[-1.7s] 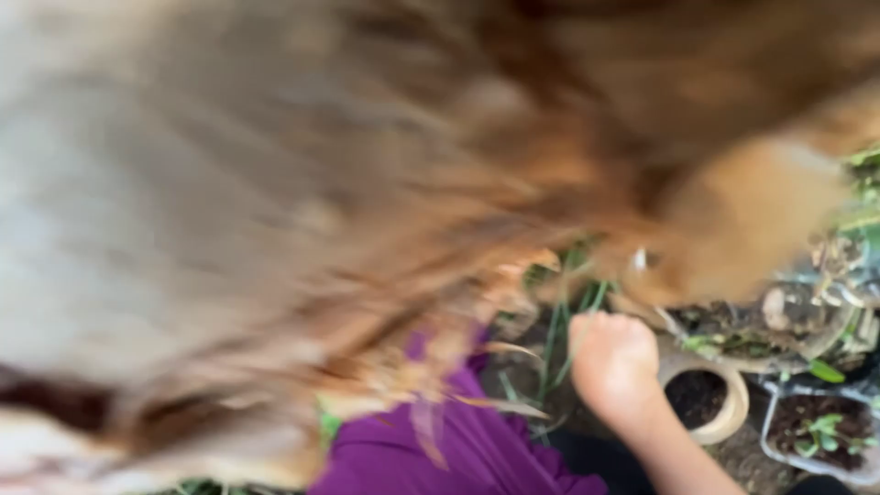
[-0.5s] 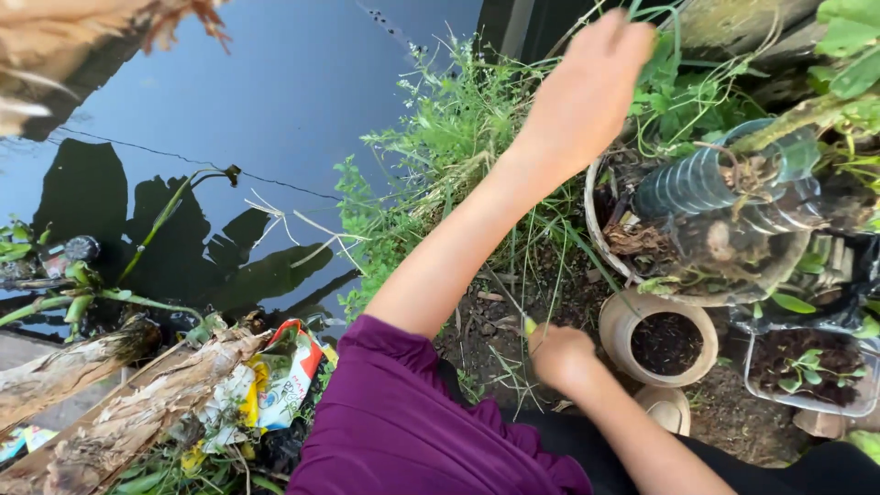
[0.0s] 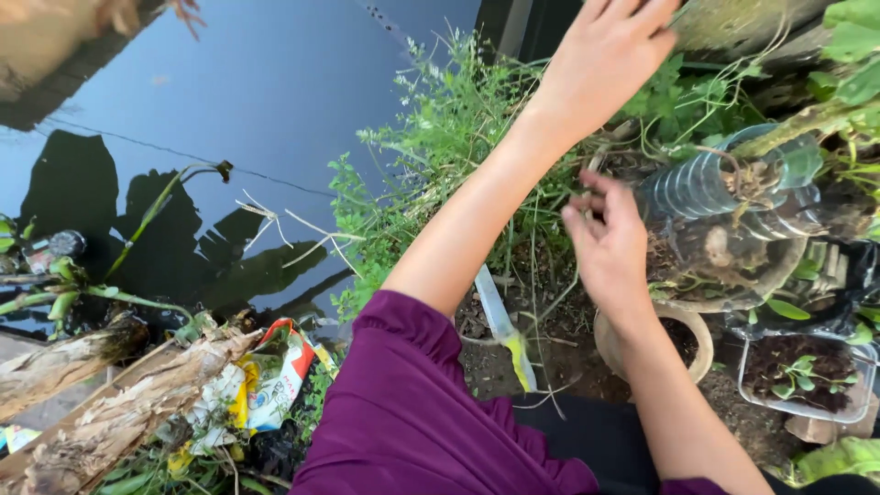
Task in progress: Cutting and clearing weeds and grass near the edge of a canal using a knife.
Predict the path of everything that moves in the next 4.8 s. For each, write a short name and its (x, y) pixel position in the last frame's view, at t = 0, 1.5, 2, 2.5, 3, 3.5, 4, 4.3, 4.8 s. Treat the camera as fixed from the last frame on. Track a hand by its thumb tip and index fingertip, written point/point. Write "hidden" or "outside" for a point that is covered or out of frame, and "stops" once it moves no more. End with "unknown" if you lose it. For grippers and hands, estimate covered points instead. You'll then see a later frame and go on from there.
broad-leaved green vine: (681, 96) (681, 96) (681, 96) (681, 96) (653, 93) (706, 83) (659, 68) (656, 74) (672, 82)
thin branching grass stalk: (547, 392) (704, 176) (611, 127) (799, 155) (820, 190) (570, 394) stops
left hand: (650, 59)/(661, 39) (615, 58)/(609, 46) (620, 76)/(613, 60) (522, 42)/(495, 28) (647, 141)/(644, 105) (713, 96)/(704, 53) (720, 100)/(743, 80) (682, 131)/(736, 99) (566, 78)/(574, 69)
right hand: (567, 212)/(579, 186) (661, 133)/(670, 111) (639, 86)/(641, 81) (719, 81)/(717, 86) (792, 107)/(796, 97) (614, 246)/(673, 186) (646, 260)/(687, 207) (642, 254)/(660, 217) (586, 254)/(595, 225)

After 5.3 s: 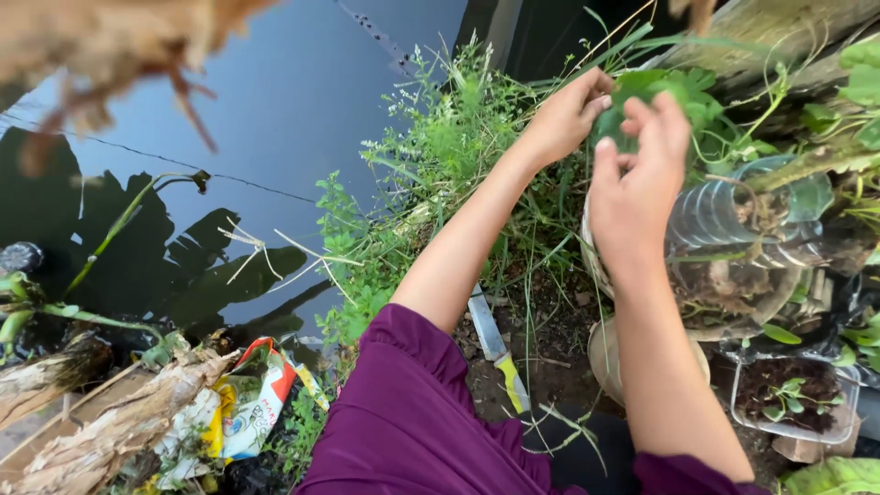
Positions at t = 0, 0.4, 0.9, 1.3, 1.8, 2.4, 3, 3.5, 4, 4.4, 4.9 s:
knife with yellow-green and grey handle: (498, 352) (498, 352) (498, 352) (498, 352) (498, 352) (498, 352) (498, 352) (506, 336) (503, 337) (679, 362) (764, 237)
broad-leaved green vine: (685, 110) (634, 103) (630, 124) (640, 119) (628, 98) (686, 110) stops
thin branching grass stalk: (571, 426) (571, 426) (571, 426) (571, 426) (571, 426) (571, 426) (571, 426) (571, 426) (572, 401) (628, 330) (702, 235)
left hand: (606, 101)/(609, 87) (620, 95)/(633, 89) (610, 104)/(614, 105) (608, 101)/(616, 98) (615, 120)/(610, 123) (604, 97)/(604, 100) (601, 105)/(603, 106) (599, 76)/(604, 74) (606, 78)/(610, 72) (580, 71)/(583, 63) (582, 84)/(583, 81)
right hand: (607, 143)/(631, 101) (676, 83)/(680, 39) (685, 82)/(690, 97) (685, 97)/(679, 90) (664, 92)/(668, 89) (617, 180)/(647, 160) (532, 354)/(539, 352) (497, 363)/(520, 348) (495, 356)/(502, 330) (598, 352)/(598, 347) (695, 251)/(679, 260)

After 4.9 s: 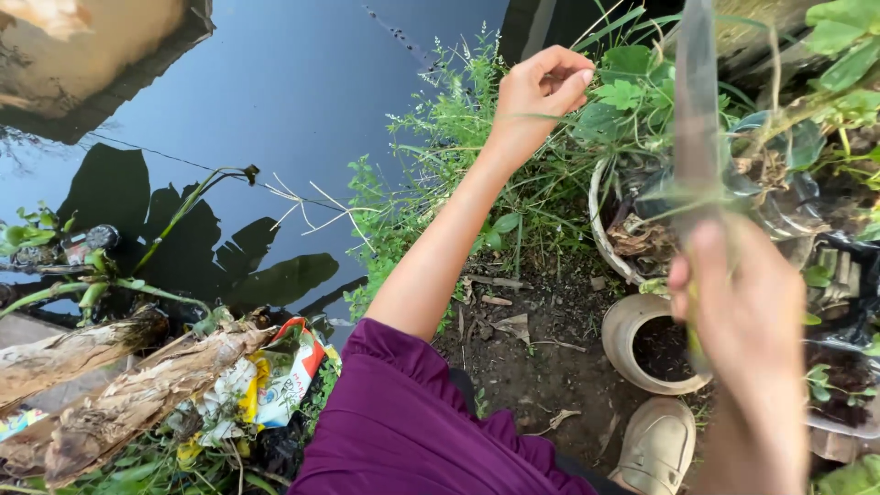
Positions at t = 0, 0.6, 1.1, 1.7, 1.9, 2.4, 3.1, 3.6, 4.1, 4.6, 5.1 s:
knife with yellow-green and grey handle: (698, 186) (625, 106) (660, 96) (611, 173) (572, 223) (582, 222) (630, 175) (645, 174) (661, 170) (590, 206) (567, 218)
clump of long grass and weeds: (465, 135) (465, 135) (465, 135) (482, 138) (480, 141) (471, 119) (454, 117) (478, 120) (471, 124) (478, 127) (471, 146)
thin branching grass stalk: (681, 203) (677, 99) (686, 81) (684, 301) (598, 370) hidden hidden hidden hidden hidden hidden
left hand: (588, 72)/(590, 69) (607, 92)/(609, 83) (621, 113)/(629, 106) (570, 232)/(563, 207) (574, 199)/(587, 191) (529, 160)/(505, 113) (520, 120)/(524, 131) (593, 138)/(615, 117) (559, 138)/(545, 83) (486, 125)/(477, 122) (512, 129)/(473, 108)
right hand: (705, 232)/(692, 244) (641, 111)/(618, 95) (672, 99)/(651, 96) (623, 192)/(610, 190) (573, 264)/(582, 246) (573, 264)/(589, 242) (644, 211)/(661, 193) (653, 227)/(673, 205) (674, 226)/(694, 206) (646, 286)/(649, 259) (592, 293)/(605, 264)

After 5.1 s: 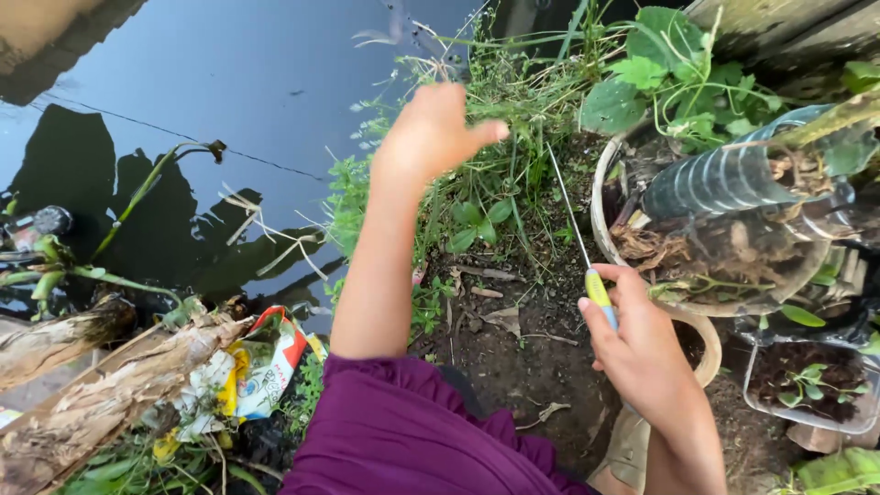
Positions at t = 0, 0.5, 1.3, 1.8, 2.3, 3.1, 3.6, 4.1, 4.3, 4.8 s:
knife with yellow-green and grey handle: (586, 258) (583, 273) (572, 276) (568, 280) (566, 281) (578, 268) (561, 287) (572, 278) (572, 273) (569, 258)
clump of long grass and weeds: (488, 117) (488, 117) (488, 117) (488, 117) (488, 117) (458, 150) (478, 136) (481, 146) (471, 154) (442, 165)
broad-leaved green vine: (667, 83) (667, 83) (742, 68) (766, 85) (764, 85) (756, 107) stops
left hand: (502, 123)/(461, 98) (602, 124)/(598, 82) (670, 72)/(683, 48) (697, 106)/(723, 83) (697, 132)/(738, 93) (586, 87)/(590, 78) (603, 174)/(618, 163) (550, 164)/(577, 143) (544, 182)/(539, 168) (537, 205)/(557, 167)
right hand: (582, 301)/(594, 270) (580, 311)/(598, 276) (572, 316)/(588, 278) (570, 319)/(584, 282) (567, 318)/(580, 282) (560, 309)/(576, 283) (536, 321)/(544, 309) (552, 308)/(560, 297) (554, 302)/(560, 292) (554, 284)/(561, 275)

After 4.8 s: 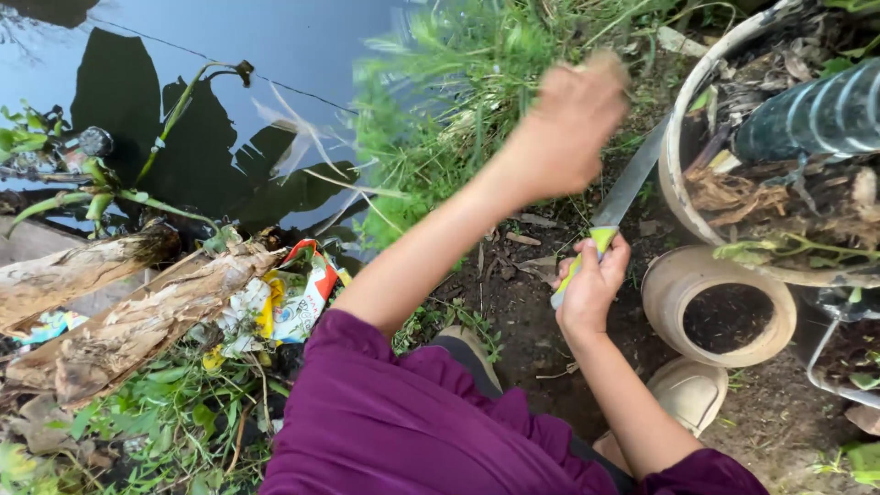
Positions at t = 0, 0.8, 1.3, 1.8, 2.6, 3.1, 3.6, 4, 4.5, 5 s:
knife with yellow-green and grey handle: (612, 212) (615, 211) (613, 210) (617, 210) (601, 199) (611, 198) (610, 208) (609, 205) (622, 212) (612, 183)
clump of long grass and weeds: (474, 83) (492, 77) (486, 62) (497, 40) (518, 40) (509, 46) (501, 59) (514, 44) (513, 31) (493, 41)
left hand: (583, 147)/(612, 102) (558, 144)/(559, 140) (542, 161)/(544, 123) (572, 68)/(587, 24) (598, 76)/(603, 54) (593, 61)/(587, 50) (595, 68)/(593, 61) (592, 68)/(592, 70) (643, 67)/(657, 51) (562, 52)/(563, 16)
right hand: (591, 240)/(601, 230) (594, 238)/(603, 230) (593, 237)/(595, 236) (596, 238)/(598, 235) (593, 230)/(584, 244) (602, 233)/(588, 238) (601, 235)/(587, 240) (599, 236)/(585, 241) (607, 242)/(594, 244) (602, 224)/(596, 227)

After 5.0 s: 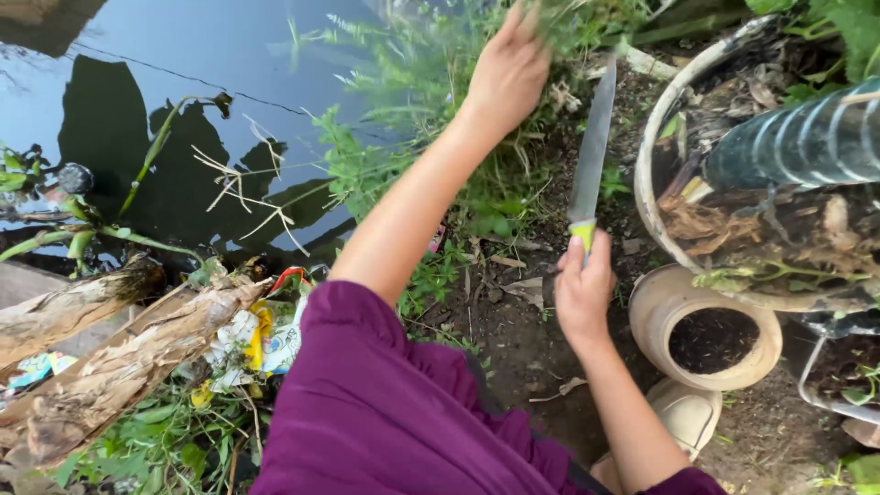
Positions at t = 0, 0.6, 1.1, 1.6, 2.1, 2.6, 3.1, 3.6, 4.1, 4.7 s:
knife with yellow-green and grey handle: (586, 195) (583, 149) (615, 157) (605, 169) (619, 115) (596, 120) (558, 141) (554, 125) (576, 106) (570, 135)
clump of long grass and weeds: (461, 66) (495, 72) (472, 73) (466, 60) (492, 77) (498, 79) (493, 87) (492, 88) (492, 82) (481, 71)
left hand: (530, 71)/(528, 37) (499, 73)/(500, 59) (609, 53)/(614, 34) (536, 51)/(541, 20) (501, 118)/(494, 72) (495, 113)/(494, 88) (487, 103)/(478, 89) (480, 115)/(476, 89) (467, 124)/(464, 96) (469, 106)/(432, 41)
right hand: (578, 235)/(574, 239) (573, 188)/(582, 200) (592, 200)/(597, 212) (595, 209)/(601, 220) (585, 156)/(599, 152) (576, 152)/(585, 153) (557, 166)/(568, 175) (548, 149)/(559, 159) (566, 135)/(576, 145) (554, 175)/(560, 192)

